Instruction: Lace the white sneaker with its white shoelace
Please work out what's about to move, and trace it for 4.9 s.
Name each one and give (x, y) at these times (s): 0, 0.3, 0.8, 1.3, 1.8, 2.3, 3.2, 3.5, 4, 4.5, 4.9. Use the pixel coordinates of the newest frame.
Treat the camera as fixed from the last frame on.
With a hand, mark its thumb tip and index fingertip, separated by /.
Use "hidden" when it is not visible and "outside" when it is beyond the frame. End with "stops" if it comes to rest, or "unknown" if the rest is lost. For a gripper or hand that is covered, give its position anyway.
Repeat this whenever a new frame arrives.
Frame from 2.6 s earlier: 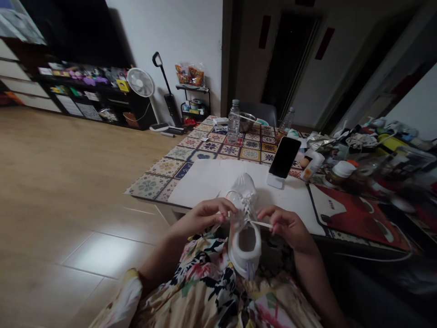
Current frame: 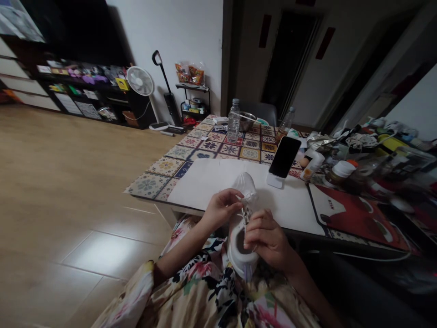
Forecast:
white shoelace: (245, 215) (245, 221) (249, 227) (247, 219) (237, 228) (254, 240) (240, 224) (242, 221) (249, 218) (242, 219) (243, 218)
left hand: (248, 205)/(243, 200) (237, 203)/(235, 201) (241, 226)/(243, 222) (246, 237)/(244, 239) (192, 250)/(197, 244) (247, 266)/(255, 253) (240, 237)/(243, 234) (239, 229)/(236, 234) (219, 199)/(215, 200) (230, 208)/(224, 215) (227, 223)/(220, 224)
right hand: (244, 243)/(245, 249) (250, 230)/(249, 224) (286, 324)/(282, 320) (253, 228)/(245, 227) (269, 244)/(264, 251) (263, 250)/(260, 246) (245, 235)/(237, 234) (242, 235)/(238, 240) (289, 231)/(282, 231) (253, 221)/(259, 231) (257, 228)/(262, 233)

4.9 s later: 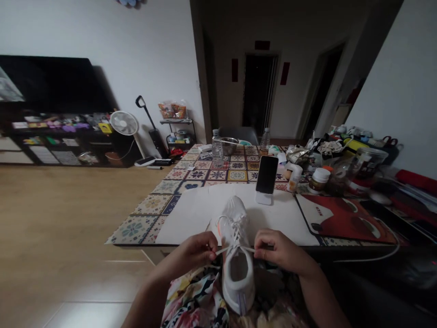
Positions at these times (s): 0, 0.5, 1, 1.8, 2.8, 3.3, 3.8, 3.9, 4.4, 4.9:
white shoelace: (236, 245) (236, 237) (236, 239) (237, 242) (236, 248) (236, 243) (246, 244) (244, 236) (241, 244) (239, 245)
left hand: (220, 254)/(214, 257) (235, 249)/(234, 255) (239, 249)/(236, 249) (238, 244)/(236, 250) (237, 239)/(237, 243) (232, 245)/(233, 251) (235, 248)/(239, 252) (240, 260)/(242, 252) (242, 256)/(237, 252) (242, 258)/(239, 256)
right hand: (251, 253)/(257, 258) (241, 241)/(237, 245) (241, 245)/(240, 249) (239, 256)/(238, 251) (247, 254)/(247, 261) (242, 247)/(237, 236) (283, 239)/(279, 241) (273, 236)/(276, 223) (249, 251)/(249, 252) (249, 256)/(244, 255)

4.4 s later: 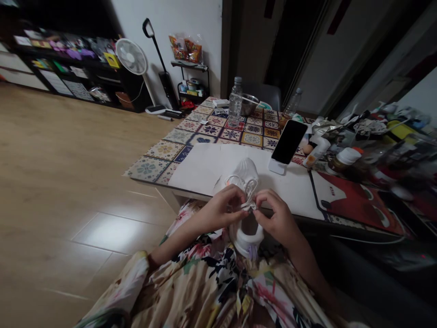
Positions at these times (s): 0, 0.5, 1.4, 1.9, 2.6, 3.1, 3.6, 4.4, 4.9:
white shoelace: (249, 202) (247, 203) (252, 207) (251, 205) (257, 216) (250, 208) (251, 199) (247, 205) (248, 202)
left hand: (249, 212)/(245, 208) (249, 214)/(246, 212) (218, 202)/(215, 211) (185, 201)/(188, 205) (263, 227)/(254, 224) (256, 217)/(251, 220) (222, 176)/(220, 184) (232, 211)/(226, 214) (246, 209)/(241, 212)
right hand: (256, 210)/(256, 211) (255, 214)/(252, 212) (304, 205)/(299, 218) (331, 194)/(317, 199) (268, 213)/(267, 223) (252, 219)/(251, 218) (302, 203)/(295, 209) (263, 215)/(267, 219) (259, 208)/(255, 212)

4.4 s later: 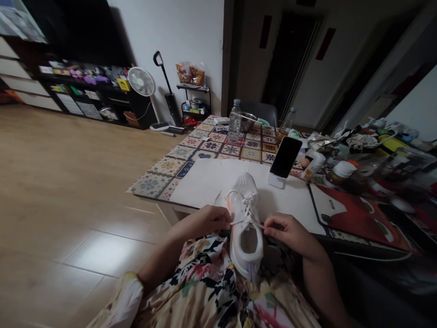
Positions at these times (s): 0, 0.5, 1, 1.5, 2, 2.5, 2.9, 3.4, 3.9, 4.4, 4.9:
white shoelace: (247, 220) (248, 217) (248, 219) (249, 215) (248, 218) (247, 221) (248, 221) (255, 232) (249, 222) (250, 225) (250, 221)
left hand: (232, 227)/(227, 230) (246, 224)/(241, 227) (253, 228)/(248, 220) (251, 223)/(243, 223) (250, 219)/(245, 220) (246, 206)/(238, 214) (243, 211)/(240, 208) (248, 229)/(250, 228) (248, 232)/(247, 230) (248, 240)/(245, 243) (205, 234)/(204, 236)
right hand: (263, 230)/(267, 234) (258, 223)/(255, 227) (250, 226)/(249, 226) (254, 217)/(252, 215) (248, 224)/(248, 223) (249, 239)/(248, 246) (251, 228)/(249, 227) (277, 253)/(266, 257) (255, 230)/(250, 230) (253, 234)/(254, 237) (311, 216)/(305, 223)

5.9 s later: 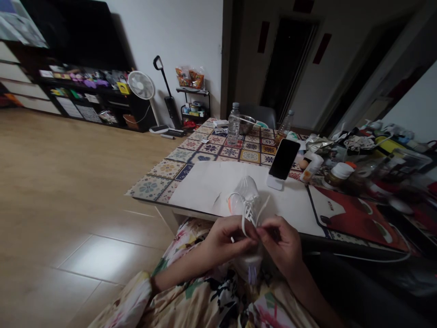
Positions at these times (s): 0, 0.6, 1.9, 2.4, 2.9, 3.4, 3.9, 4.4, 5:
white shoelace: (249, 224) (248, 228) (248, 223) (250, 218) (250, 220) (248, 213) (249, 220) (248, 224) (245, 224)
left hand: (256, 243)/(254, 244) (254, 236)/(251, 233) (232, 227)/(226, 230) (248, 222)/(245, 227) (253, 224)/(248, 224) (251, 222)/(248, 222) (250, 220)/(246, 225) (250, 219)/(244, 224) (245, 215)/(240, 214)
right hand: (260, 229)/(261, 236) (256, 237)/(248, 236) (265, 234)/(269, 239) (254, 221)/(252, 225) (251, 227)/(251, 225) (252, 224)/(248, 219) (251, 225)/(250, 228) (251, 234)/(247, 237) (253, 234)/(249, 236)

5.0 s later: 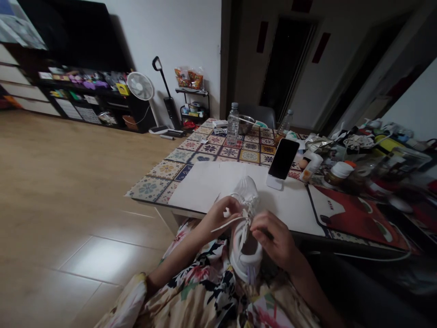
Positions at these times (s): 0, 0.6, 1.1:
white shoelace: (244, 224) (242, 228) (249, 240)
left hand: (245, 215)/(240, 214) (242, 226)/(238, 227) (249, 233)/(248, 228)
right hand: (252, 235)/(249, 236) (248, 228)/(241, 230) (258, 240)/(255, 233)

